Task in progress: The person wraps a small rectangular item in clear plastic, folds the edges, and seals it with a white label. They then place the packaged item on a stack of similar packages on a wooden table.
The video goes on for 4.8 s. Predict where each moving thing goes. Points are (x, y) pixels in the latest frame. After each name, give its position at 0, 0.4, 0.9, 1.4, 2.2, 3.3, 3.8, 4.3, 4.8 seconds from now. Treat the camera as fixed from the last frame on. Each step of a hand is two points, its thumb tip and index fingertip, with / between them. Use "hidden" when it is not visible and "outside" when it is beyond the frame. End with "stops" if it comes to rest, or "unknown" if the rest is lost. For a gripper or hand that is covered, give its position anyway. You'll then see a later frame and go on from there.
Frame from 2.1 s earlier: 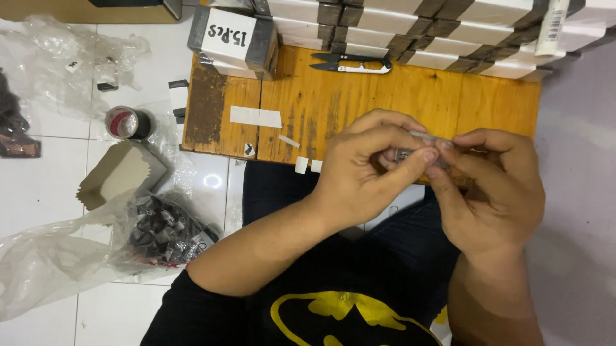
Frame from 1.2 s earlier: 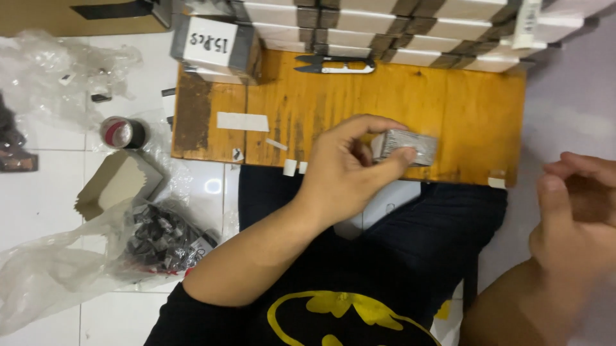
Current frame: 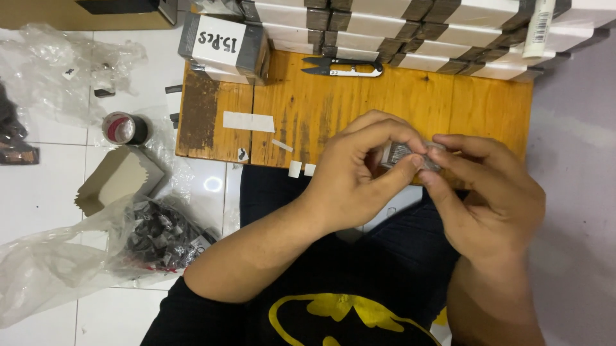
plastic-wrapped black and white box marked 15 pcs: (411, 157) (411, 160) (407, 155) (413, 155) (426, 165) (428, 165) (428, 167) (438, 165) (451, 166)
left hand: (422, 159)/(426, 150) (423, 165)/(429, 153) (414, 176)/(426, 157) (417, 173)/(424, 159) (427, 180)/(428, 177) (433, 176)/(421, 183) (432, 174)/(432, 168) (434, 177)/(437, 170) (442, 176)/(446, 172)
right hand: (422, 165)/(436, 150) (420, 163)/(437, 155) (428, 159)/(433, 160) (428, 164)/(434, 156) (448, 156)/(460, 156) (433, 174)/(452, 154) (441, 165)/(453, 158) (575, 156)/(556, 164) (501, 222)/(524, 249)

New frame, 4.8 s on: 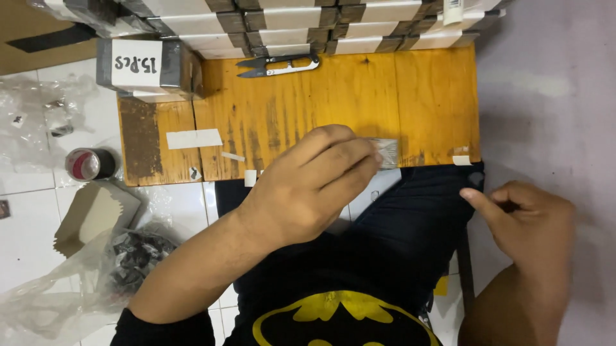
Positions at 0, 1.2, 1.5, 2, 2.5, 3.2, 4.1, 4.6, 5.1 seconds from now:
plastic-wrapped black and white box marked 15 pcs: (379, 154) (363, 154) (365, 154) (363, 154) (362, 159) (361, 153) (194, 110) (236, 120) (244, 119)
small white label: (462, 160) (385, 136) (376, 142) (376, 146) (373, 149) (376, 151) (188, 108) (233, 117) (242, 114)
small white label: hidden hidden hidden hidden hidden hidden (282, 175) (327, 147) (314, 129)
left hand: (372, 166)/(377, 160) (361, 171)/(362, 163) (360, 171)/(361, 164) (361, 169)/(359, 163) (356, 166)/(360, 154) (369, 172)/(351, 183) (200, 135)/(189, 147) (251, 136)/(242, 139) (261, 132)/(240, 126)
right hand: (467, 191)/(492, 214) (391, 131)/(400, 132) (386, 142)/(387, 142) (387, 149)/(384, 143) (375, 167)/(379, 161) (382, 186)/(381, 163) (285, 183)/(286, 170) (327, 147)/(335, 152) (317, 128)/(326, 123)

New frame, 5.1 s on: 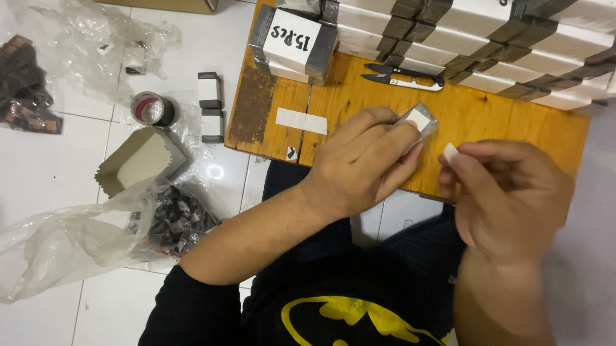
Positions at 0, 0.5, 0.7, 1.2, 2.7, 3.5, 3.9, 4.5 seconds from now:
small white label: (418, 120) (414, 121) (414, 121) (417, 120) (425, 122) (425, 119) (427, 121) (434, 119)
small white label: (449, 152) (428, 135) (426, 136) (425, 133) hidden (422, 139) (423, 141) (429, 137)
left hand: (422, 141)/(416, 131) (420, 141)/(413, 135) (422, 143)/(416, 134) (426, 142)/(421, 133) (437, 146)/(428, 135) (438, 150)/(426, 130) (424, 153)/(428, 128) (427, 153)/(434, 130)
right hand: (453, 151)/(466, 149) (432, 130)/(457, 143) (428, 125)/(450, 135) (422, 125)/(443, 137) (427, 128)/(443, 134) (423, 128)/(435, 125) (420, 142)/(442, 144) (422, 143)/(444, 133)

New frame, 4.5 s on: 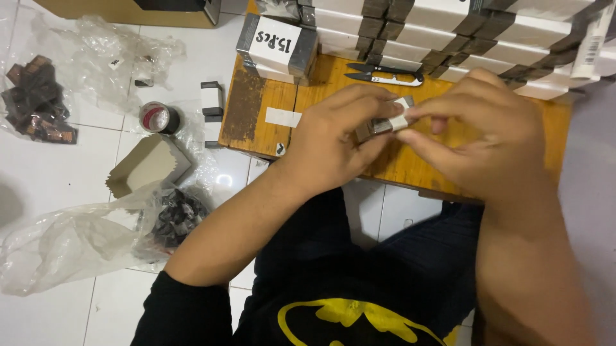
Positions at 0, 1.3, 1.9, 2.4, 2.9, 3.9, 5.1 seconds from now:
plastic-wrapped black and white box marked 15 pcs: (393, 116) (377, 120) (396, 114) (400, 111) (396, 108) (399, 119) (414, 153)
small white label: (400, 105) (388, 110) (398, 105) (400, 104) (397, 103) (406, 112) hidden
small white label: hidden hidden (420, 146) (406, 127) (400, 119) (396, 126) hidden
left hand: (397, 137)/(400, 114) (356, 149)/(371, 116) (386, 138)/(396, 120) (398, 141)/(402, 119) (390, 134)/(398, 116) (393, 138)/(395, 132) (390, 163)/(403, 128)
right hand: (392, 128)/(410, 117) (353, 172)/(356, 177) (413, 169)/(424, 153) (405, 134)/(424, 127) (397, 122)/(412, 126) (397, 142)/(430, 96) (408, 177)/(432, 129)

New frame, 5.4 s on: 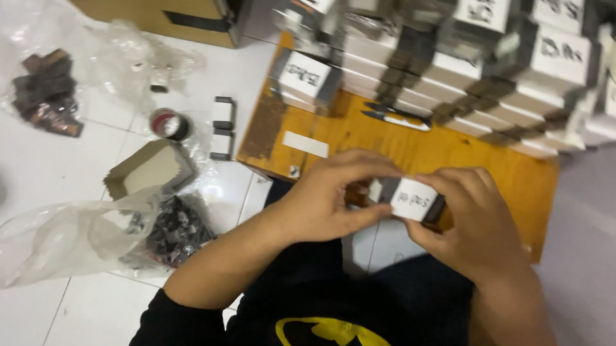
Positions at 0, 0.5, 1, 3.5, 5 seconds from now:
plastic-wrapped black and white box marked 15 pcs: (409, 199) (575, 18) outside hidden hidden
clear plastic sheet: hidden hidden hidden (153, 133) (449, 198)
left hand: (392, 212)/(403, 175) (282, 129)/(282, 113) (281, 135)/(281, 106) (147, 143)/(155, 143) (222, 137)/(214, 128)
right hand: (410, 220)/(420, 178) (563, 34)/(564, 49) outside (289, 267)/(281, 241) (504, 214)/(485, 204)

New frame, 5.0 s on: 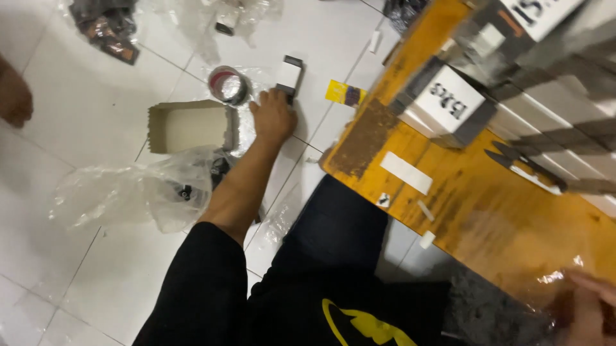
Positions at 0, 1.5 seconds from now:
black box with blank white band: (279, 104) (542, 302)
clear plastic sheet: (525, 252) (592, 283)
left hand: (289, 109)/(281, 96) outside
right hand: (590, 296)/(568, 273) (535, 318)/(542, 318)

